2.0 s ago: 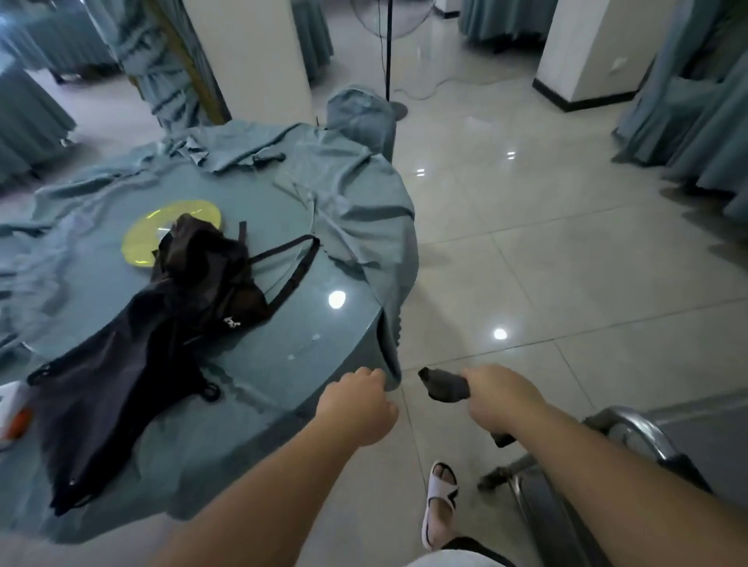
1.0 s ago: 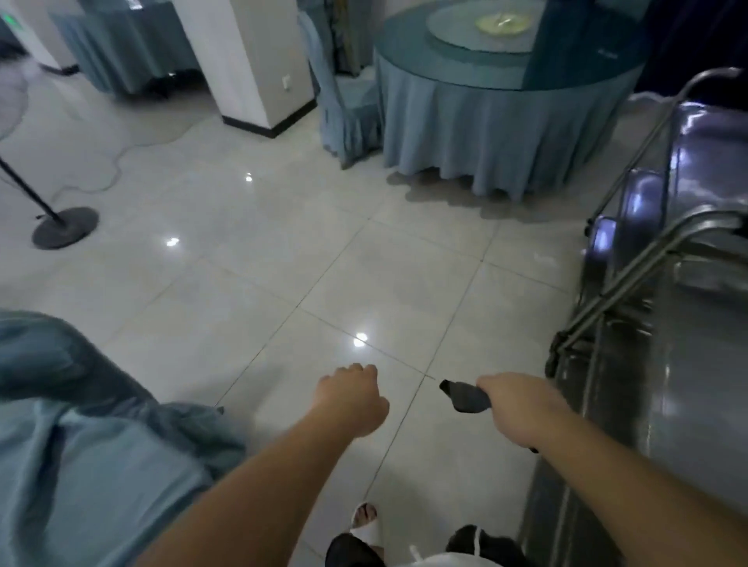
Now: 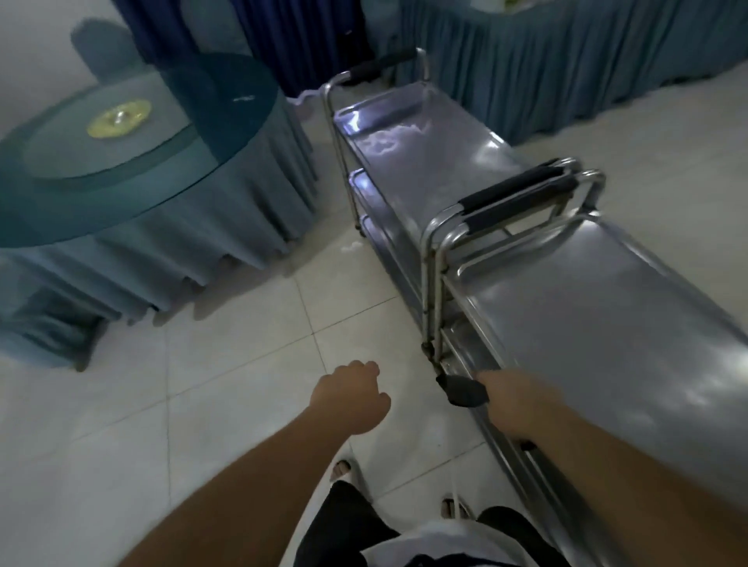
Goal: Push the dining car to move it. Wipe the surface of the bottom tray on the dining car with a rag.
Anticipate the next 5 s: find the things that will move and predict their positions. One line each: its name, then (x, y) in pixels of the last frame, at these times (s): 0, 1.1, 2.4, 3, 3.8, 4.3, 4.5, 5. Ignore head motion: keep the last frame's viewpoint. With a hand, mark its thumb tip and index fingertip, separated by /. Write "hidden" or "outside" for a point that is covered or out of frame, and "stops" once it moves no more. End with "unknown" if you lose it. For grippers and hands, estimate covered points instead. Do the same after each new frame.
dark grey rag: (467, 392) (464, 382) (478, 350) (468, 329) (485, 318) (517, 299) (513, 285) (484, 295)
left hand: (384, 392)/(374, 370) (422, 351)/(428, 342) (450, 306)/(451, 306) (453, 303)/(448, 309) stops
right hand: (498, 400)/(485, 399) (470, 402)/(468, 388) (468, 349)/(480, 340) (450, 323)/(459, 310) (475, 310)/(491, 298) (514, 290)/(517, 292) (510, 276)/(515, 274) (464, 294)/(465, 286)

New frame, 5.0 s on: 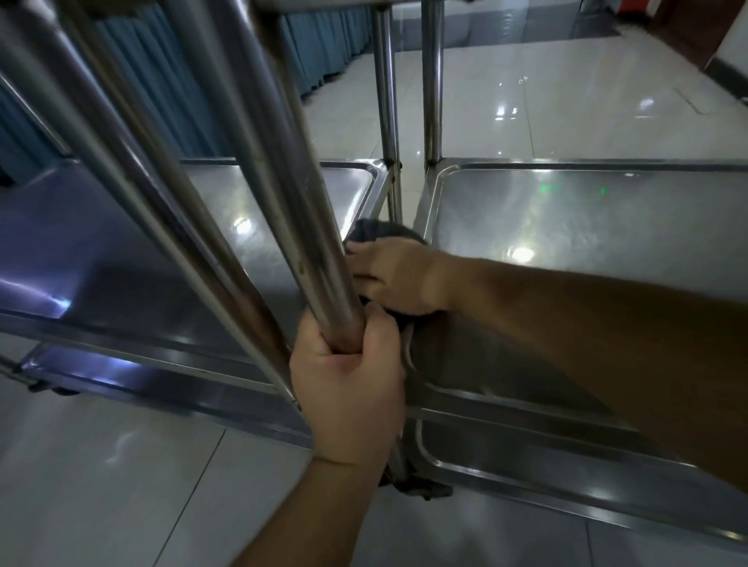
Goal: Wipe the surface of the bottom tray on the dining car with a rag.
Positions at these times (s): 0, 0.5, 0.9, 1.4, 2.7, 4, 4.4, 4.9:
dark grey rag: (386, 251) (464, 250) (446, 220) (458, 347) outside outside outside outside
left hand: (370, 305)/(366, 340) (372, 310)/(358, 349) (364, 305)/(353, 347) (363, 309)/(359, 321) outside outside outside outside
right hand: (347, 284)/(331, 274) (458, 259)/(440, 246) (412, 226)/(411, 218) (435, 380)/(408, 355) outside outside outside outside

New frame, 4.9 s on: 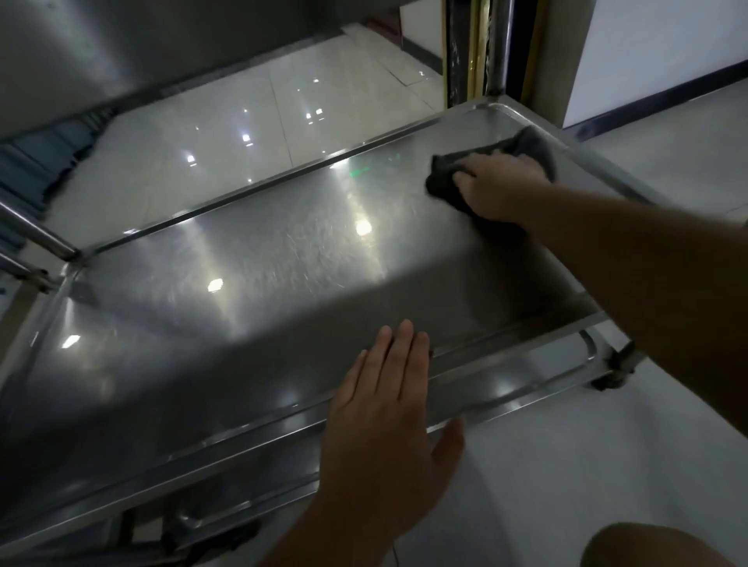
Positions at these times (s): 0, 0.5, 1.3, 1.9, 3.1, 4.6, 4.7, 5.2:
dark grey rag: (491, 172) (561, 183) (601, 217) (419, 268) (182, 273) hidden outside (224, 465)
left hand: (455, 417)/(418, 340) (459, 409)/(422, 327) (344, 416)/(325, 344) (140, 437)/(139, 385) (146, 441)/(142, 390) outside/(90, 480) outside/(96, 517) outside
right hand: (459, 174)/(460, 175) (525, 186)/(521, 183) (559, 216)/(566, 218) (401, 283)/(396, 267) (147, 292)/(158, 277) unknown

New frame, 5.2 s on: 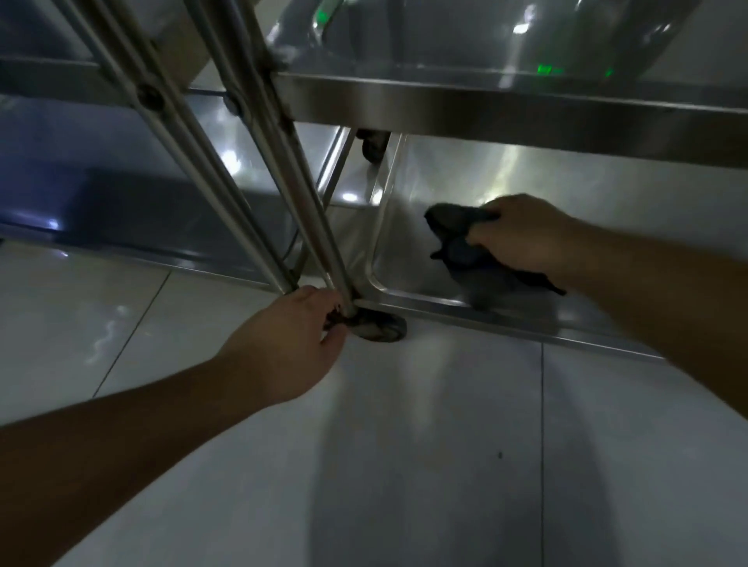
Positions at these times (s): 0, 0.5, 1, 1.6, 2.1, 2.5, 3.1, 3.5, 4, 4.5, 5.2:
dark grey rag: (479, 240) (393, 261) (448, 199) (405, 166) (407, 280) (411, 204) (421, 281) (528, 300) (693, 327) outside outside
left hand: (342, 321)/(345, 309) (350, 229)/(343, 240) (347, 243)/(340, 251) (347, 240)/(331, 249) (343, 247)/(336, 251) (347, 243)/(338, 249) (357, 262)/(351, 251) (425, 354)/(415, 344) (580, 377)/(596, 337) outside outside
right hand: (469, 238)/(471, 243) (363, 285)/(350, 259) (420, 200)/(427, 181) (373, 171)/(377, 159) (400, 307)/(384, 281) (385, 207)/(392, 187) (413, 317)/(400, 284) (510, 339)/(498, 296) (685, 370)/(657, 328) outside outside

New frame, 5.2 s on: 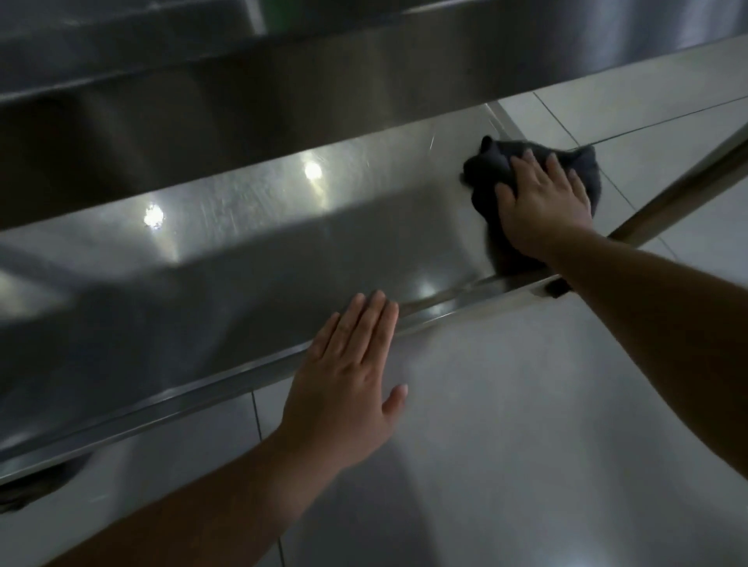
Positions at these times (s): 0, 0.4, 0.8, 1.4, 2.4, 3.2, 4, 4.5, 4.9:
dark grey rag: (528, 185) (510, 162) (356, 194) (282, 214) (365, 226) (189, 249) (148, 284) outside (25, 305)
left hand: (400, 384)/(383, 304) (400, 389)/(384, 306) (408, 389)/(391, 303) (206, 398)/(179, 337) (92, 408)/(72, 355) outside outside outside outside
right hand: (497, 184)/(510, 158) (485, 163)/(498, 140) (330, 212)/(333, 179) (248, 231)/(268, 196) (345, 241)/(353, 206) (161, 268)/(177, 235) (113, 299)/(137, 260) outside outside/(19, 296)

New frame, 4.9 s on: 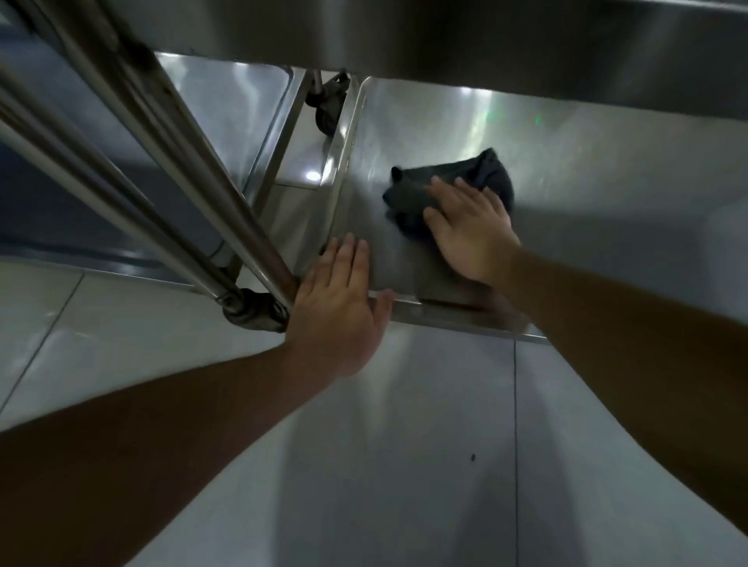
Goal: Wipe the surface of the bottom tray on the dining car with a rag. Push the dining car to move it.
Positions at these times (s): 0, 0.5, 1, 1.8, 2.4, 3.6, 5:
dark grey rag: (446, 196) (489, 295) (579, 348) hidden hidden hidden hidden
left hand: (384, 286)/(358, 242) (408, 288)/(385, 239) (525, 429)/(512, 338) unknown
right hand: (429, 210)/(430, 186) (487, 340)/(465, 296) (600, 383)/(558, 347) unknown

